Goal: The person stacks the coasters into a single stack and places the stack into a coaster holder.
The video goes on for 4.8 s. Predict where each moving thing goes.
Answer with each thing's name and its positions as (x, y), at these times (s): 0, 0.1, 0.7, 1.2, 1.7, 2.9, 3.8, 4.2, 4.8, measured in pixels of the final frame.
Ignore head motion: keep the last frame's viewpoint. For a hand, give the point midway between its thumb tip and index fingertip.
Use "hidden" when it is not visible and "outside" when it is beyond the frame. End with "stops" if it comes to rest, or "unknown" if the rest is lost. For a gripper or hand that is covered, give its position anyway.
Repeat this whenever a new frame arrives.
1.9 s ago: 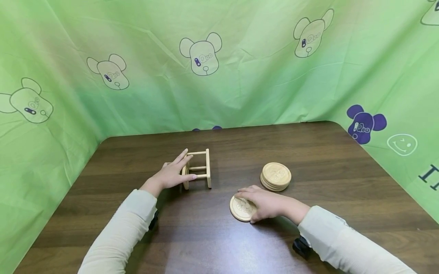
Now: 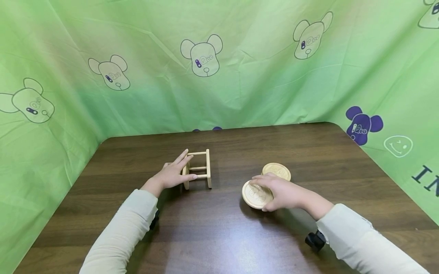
round wooden coaster: (257, 194) (259, 192) (270, 178) (277, 170) stops
right hand: (268, 195) (270, 193) (281, 179) (287, 171) (288, 171) (286, 171) (296, 170) stops

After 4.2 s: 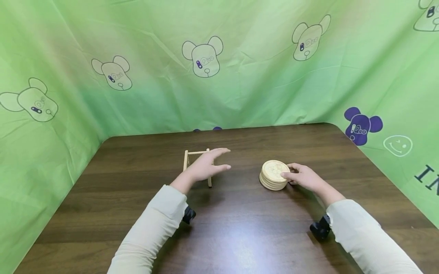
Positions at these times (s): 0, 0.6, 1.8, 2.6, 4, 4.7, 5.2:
round wooden coaster: (276, 170) (276, 171) (276, 170) (276, 171) (262, 157) (231, 151) (210, 150)
stack of round wooden coasters: (274, 177) (274, 177) (275, 177) (275, 177) (265, 160) (235, 154) (216, 152)
left hand: (242, 158) (269, 167) (285, 169) (284, 170) (270, 154) (239, 150) (219, 148)
right hand: (294, 171) (294, 172) (295, 172) (296, 177) (282, 160) (252, 154) (231, 151)

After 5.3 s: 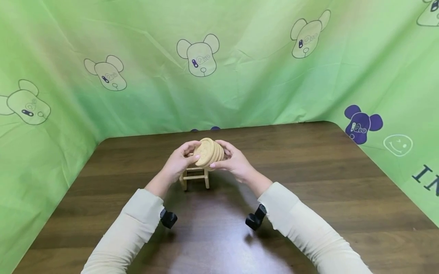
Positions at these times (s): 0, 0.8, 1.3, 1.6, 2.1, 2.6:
round wooden coaster: (204, 152) (193, 156) (190, 163) stops
stack of round wooden coasters: (209, 154) (200, 157) (197, 163) stops
left hand: (213, 150) (201, 154) (202, 158) (202, 158) (202, 158) (196, 157)
right hand: (225, 153) (212, 156) (209, 161) (211, 161) (216, 162) (235, 161)

